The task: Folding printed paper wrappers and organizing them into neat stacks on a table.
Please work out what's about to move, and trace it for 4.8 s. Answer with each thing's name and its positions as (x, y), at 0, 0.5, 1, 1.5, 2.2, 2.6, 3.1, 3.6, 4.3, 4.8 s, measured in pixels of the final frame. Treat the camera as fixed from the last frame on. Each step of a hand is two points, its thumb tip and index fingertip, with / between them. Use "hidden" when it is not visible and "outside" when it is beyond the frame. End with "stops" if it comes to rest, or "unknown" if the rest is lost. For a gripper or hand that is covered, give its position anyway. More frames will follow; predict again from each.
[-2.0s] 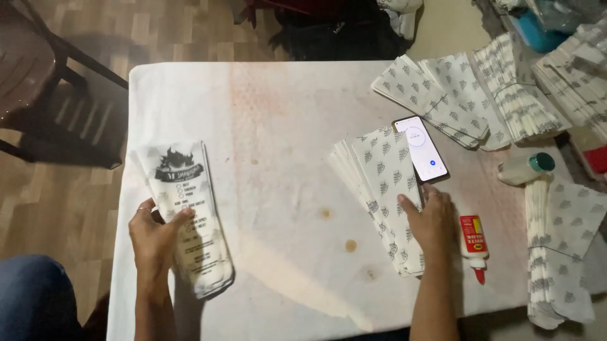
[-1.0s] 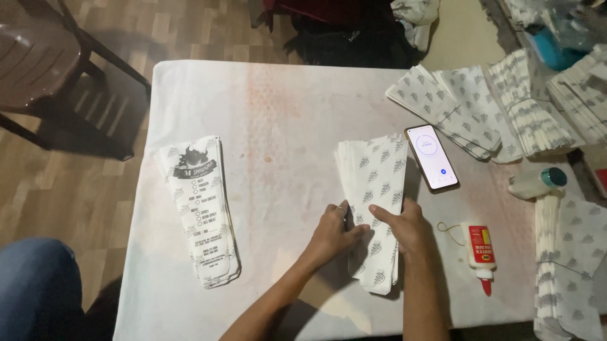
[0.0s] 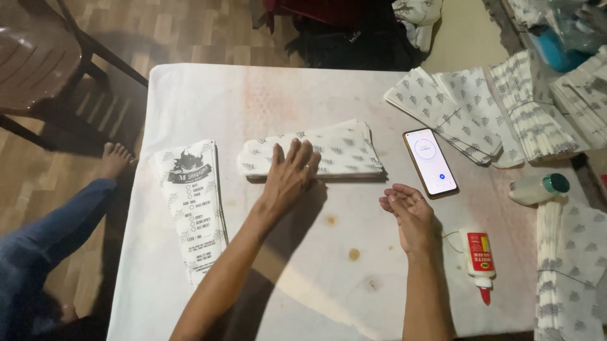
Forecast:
leaf-patterned paper wrapper: hidden (329, 232) (335, 235) (335, 233) (243, 259) (264, 252) (310, 254) (268, 245) (341, 229) hidden
left hand: (313, 179)/(318, 154) (317, 270)/(326, 210) (316, 281)/(317, 219) (301, 262)/(314, 216) (208, 292)/(217, 238) (222, 287)/(218, 248) (254, 294)/(261, 245) (233, 282)/(231, 230) (280, 158)/(290, 146) (313, 222)/(325, 207)
right hand: (392, 199)/(398, 187) (378, 221)/(379, 212) (405, 218)/(389, 217) (394, 243)/(392, 223) (403, 243)/(405, 238) (421, 229)/(418, 226) (391, 245)/(395, 235) (419, 227)/(414, 227) (426, 237)/(425, 239) (435, 209)/(407, 210)

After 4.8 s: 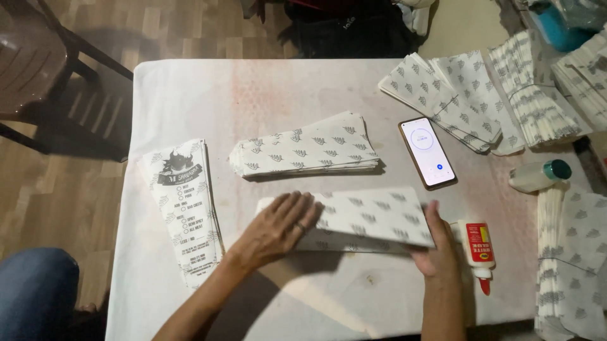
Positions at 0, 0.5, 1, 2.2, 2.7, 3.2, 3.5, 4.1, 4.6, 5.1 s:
leaf-patterned paper wrapper: (346, 218) (346, 234) (341, 226) (294, 252) (318, 254) (241, 267) (154, 272) (265, 240) (303, 248) (346, 223)
leaf-patterned paper wrapper: hidden hidden hidden hidden hidden (370, 227) (354, 228) (333, 234) hidden hidden
left hand: (306, 221)/(319, 205) (304, 266)/(305, 223) (299, 247)/(306, 228) (241, 286)/(244, 255) (272, 286)/(278, 256) (172, 278)/(171, 256) (44, 293)/(45, 291) (218, 294)/(199, 284) (216, 254)/(207, 247) (306, 165)/(287, 127)
right hand: (431, 202)/(404, 204) (400, 220)/(392, 210) (398, 229)/(400, 214) (417, 222)/(412, 221) (372, 251)/(374, 233) (410, 227)/(414, 216) (421, 231)/(417, 214) (389, 262)/(371, 186) (368, 240)/(376, 215) (401, 228)/(421, 210)

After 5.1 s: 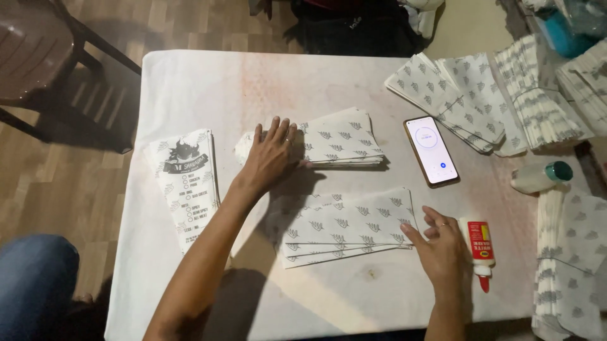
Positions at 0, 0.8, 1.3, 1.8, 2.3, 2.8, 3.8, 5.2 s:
leaf-patterned paper wrapper: hidden (339, 226) (344, 220) (348, 229) (334, 244) (194, 219) (254, 253) (345, 221)
left hand: (310, 163)/(293, 124) (317, 245)/(310, 228) (312, 261)/(313, 225) (305, 261)/(318, 237) (296, 275)/(303, 248) (160, 284)/(146, 252) (216, 294)/(212, 260) (302, 171)/(294, 141)
right hand: (404, 228)/(424, 210) (393, 225)/(391, 204) (410, 216)/(394, 201) (404, 222)/(397, 205) (394, 228)/(392, 218) (425, 221)/(423, 213) (421, 224)/(424, 211) (427, 226)/(435, 216)

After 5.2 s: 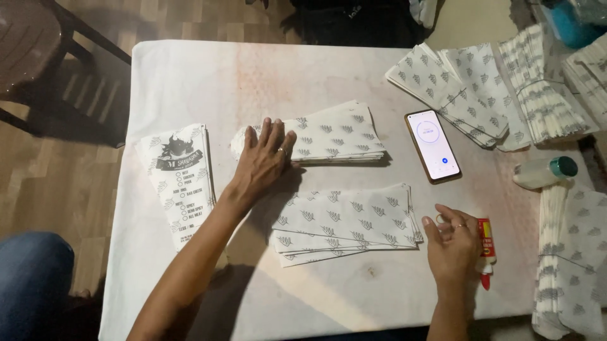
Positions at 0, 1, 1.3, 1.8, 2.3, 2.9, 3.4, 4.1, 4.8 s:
leaf-patterned paper wrapper: hidden (347, 225) (347, 228) (346, 231) (347, 240) (351, 242) (182, 236) (327, 247) (290, 228)
leaf-patterned paper wrapper: hidden hidden hidden hidden hidden hidden (352, 219) (323, 204) hidden
left hand: (299, 166)/(291, 135) (308, 266)/(312, 207) (310, 262)/(310, 213) (299, 263)/(302, 218) (259, 284)/(255, 233) (289, 283)/(293, 236) (142, 299)/(122, 246) (272, 297)/(272, 244) (252, 276)/(255, 226)
right hand: (426, 222)/(435, 212) (426, 214)/(402, 198) (432, 211)/(402, 203) (405, 229)/(409, 211) (410, 227)/(414, 211) (417, 235)/(420, 217) (424, 216)/(421, 214) (402, 230)/(405, 210) (409, 217)/(402, 202)

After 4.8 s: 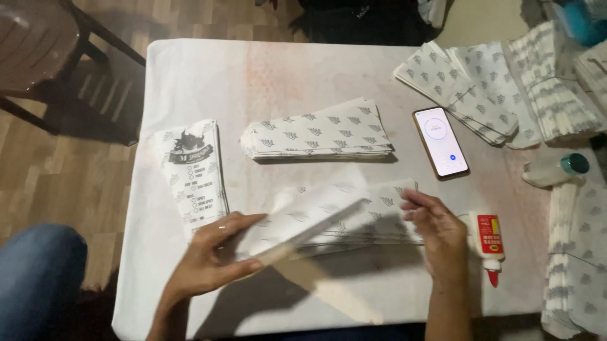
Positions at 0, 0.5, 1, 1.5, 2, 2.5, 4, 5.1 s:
leaf-patterned paper wrapper: (299, 220) (360, 222) (350, 221) hidden hidden hidden hidden hidden
leaf-patterned paper wrapper: hidden hidden (342, 157) (348, 218) (345, 220) (347, 226) (209, 225) (224, 236)
left hand: (261, 265)/(265, 217) (305, 168)/(307, 142) (302, 165)/(315, 152) (315, 252)/(320, 193) (314, 259)/(314, 205) (312, 278)/(311, 212) (164, 286)/(158, 267) (177, 295)/(164, 246)
right hand: (416, 211)/(409, 197) (433, 212)/(432, 202) (392, 222)/(396, 204) (406, 215)/(412, 186) (413, 211)/(404, 191) (408, 219)/(406, 196) (431, 210)/(429, 204) (433, 218)/(439, 201)

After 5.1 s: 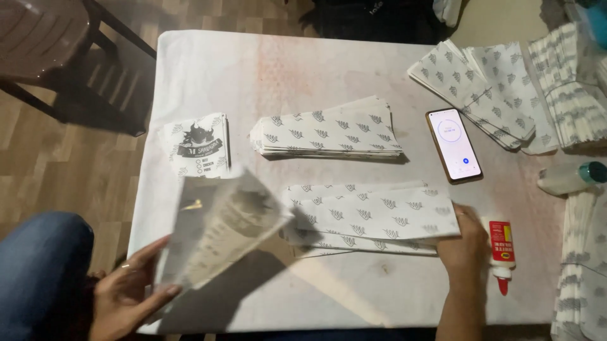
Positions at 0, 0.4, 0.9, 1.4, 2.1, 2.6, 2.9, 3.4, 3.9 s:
leaf-patterned paper wrapper: (226, 232) (317, 240) (377, 227) (361, 221) hidden hidden hidden hidden hidden
leaf-patterned paper wrapper: hidden hidden hidden (339, 134) (360, 212) (361, 215) (361, 217) (360, 214) (361, 222)
left hand: (177, 292)/(166, 241) (272, 270)/(275, 225) (298, 224)/(297, 171) (315, 157)/(324, 127) (314, 249)/(331, 184) (322, 269)/(322, 202) (319, 269)/(320, 203) (319, 251)/(314, 208) (316, 262)/(320, 208)
right hand: (439, 222)/(446, 206) (448, 224)/(439, 216) (441, 225)/(437, 209) (447, 215)/(459, 204) (411, 216)/(420, 188) (423, 213)/(419, 193) (425, 214)/(418, 196) (430, 215)/(419, 200) (427, 225)/(421, 209)

